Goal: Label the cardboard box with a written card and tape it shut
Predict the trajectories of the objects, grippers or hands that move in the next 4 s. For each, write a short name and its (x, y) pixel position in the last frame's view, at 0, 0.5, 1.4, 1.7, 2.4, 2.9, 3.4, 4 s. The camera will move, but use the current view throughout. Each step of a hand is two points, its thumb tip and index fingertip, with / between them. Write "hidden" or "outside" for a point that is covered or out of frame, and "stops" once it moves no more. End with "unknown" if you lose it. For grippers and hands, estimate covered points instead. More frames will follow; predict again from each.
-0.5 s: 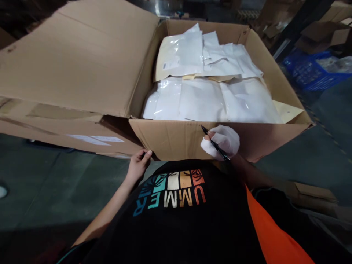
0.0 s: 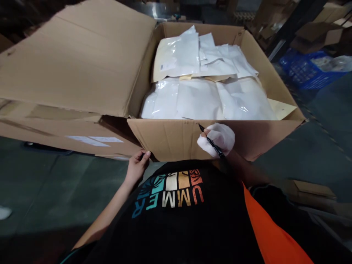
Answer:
black marker pen: hidden hidden (211, 146) (211, 146) (202, 151) (201, 142) stops
left hand: (153, 152)/(147, 157) (143, 151)/(143, 150) (146, 150)/(146, 150) stops

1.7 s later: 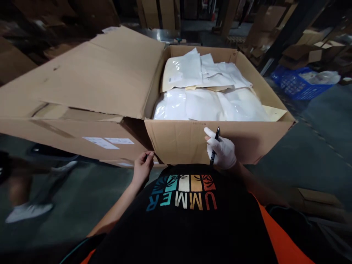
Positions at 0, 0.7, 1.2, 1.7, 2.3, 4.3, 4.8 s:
black marker pen: (215, 145) (207, 149) (206, 143) (206, 142) (206, 145) (211, 147) (208, 155)
right hand: (210, 143)/(204, 137) (196, 140)/(192, 134) (198, 133)/(195, 132) (196, 130)/(195, 132) (196, 134)/(194, 134) (201, 135)/(199, 134) (199, 147)/(199, 146)

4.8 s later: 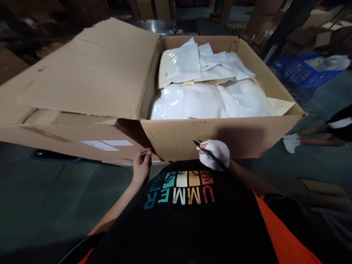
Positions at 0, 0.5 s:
black marker pen: (210, 155) (213, 163)
left hand: (152, 151)/(147, 151) (162, 156)/(160, 153)
right hand: (201, 146)/(200, 146) (206, 160)/(200, 158)

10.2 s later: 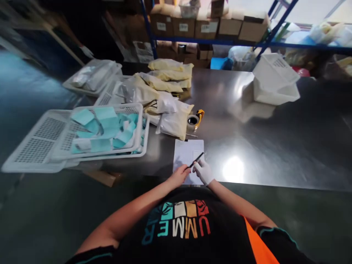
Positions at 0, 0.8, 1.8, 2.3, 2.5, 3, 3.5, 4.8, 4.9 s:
black marker pen: (196, 160) (200, 167) (249, 165) (235, 167) (236, 167) (235, 158) (219, 158) (222, 155) (221, 155)
black marker cap: (188, 168) (195, 177) (202, 163) (204, 159) stops
small white label card: (198, 158) (198, 158) (195, 161) (212, 159) stops
left hand: (193, 166)/(190, 171) (199, 177)/(194, 183) (187, 168)/(188, 163) (203, 167)/(207, 163) (204, 163)/(208, 163) (202, 166)/(208, 163) (202, 166)/(207, 164) (202, 165)/(209, 163) (202, 165)/(209, 163)
right hand: (193, 160)/(195, 165) (199, 172)/(196, 166) (250, 155)/(245, 163) (243, 164)/(237, 169) (240, 164)/(237, 169) (232, 153)/(230, 156) (211, 153)/(210, 154) (213, 152)/(212, 152) (214, 152)/(212, 151)

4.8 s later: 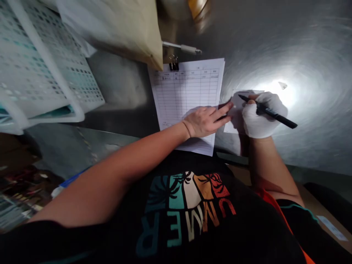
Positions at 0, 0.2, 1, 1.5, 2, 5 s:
black marker pen: (268, 111) (268, 111) (264, 119) (255, 115) (256, 115) (265, 118)
right hand: (248, 100)/(245, 99) (249, 100)/(245, 98) (242, 106)/(242, 104) (235, 104)/(233, 102) (234, 104)/(233, 105) (244, 105)/(239, 105)

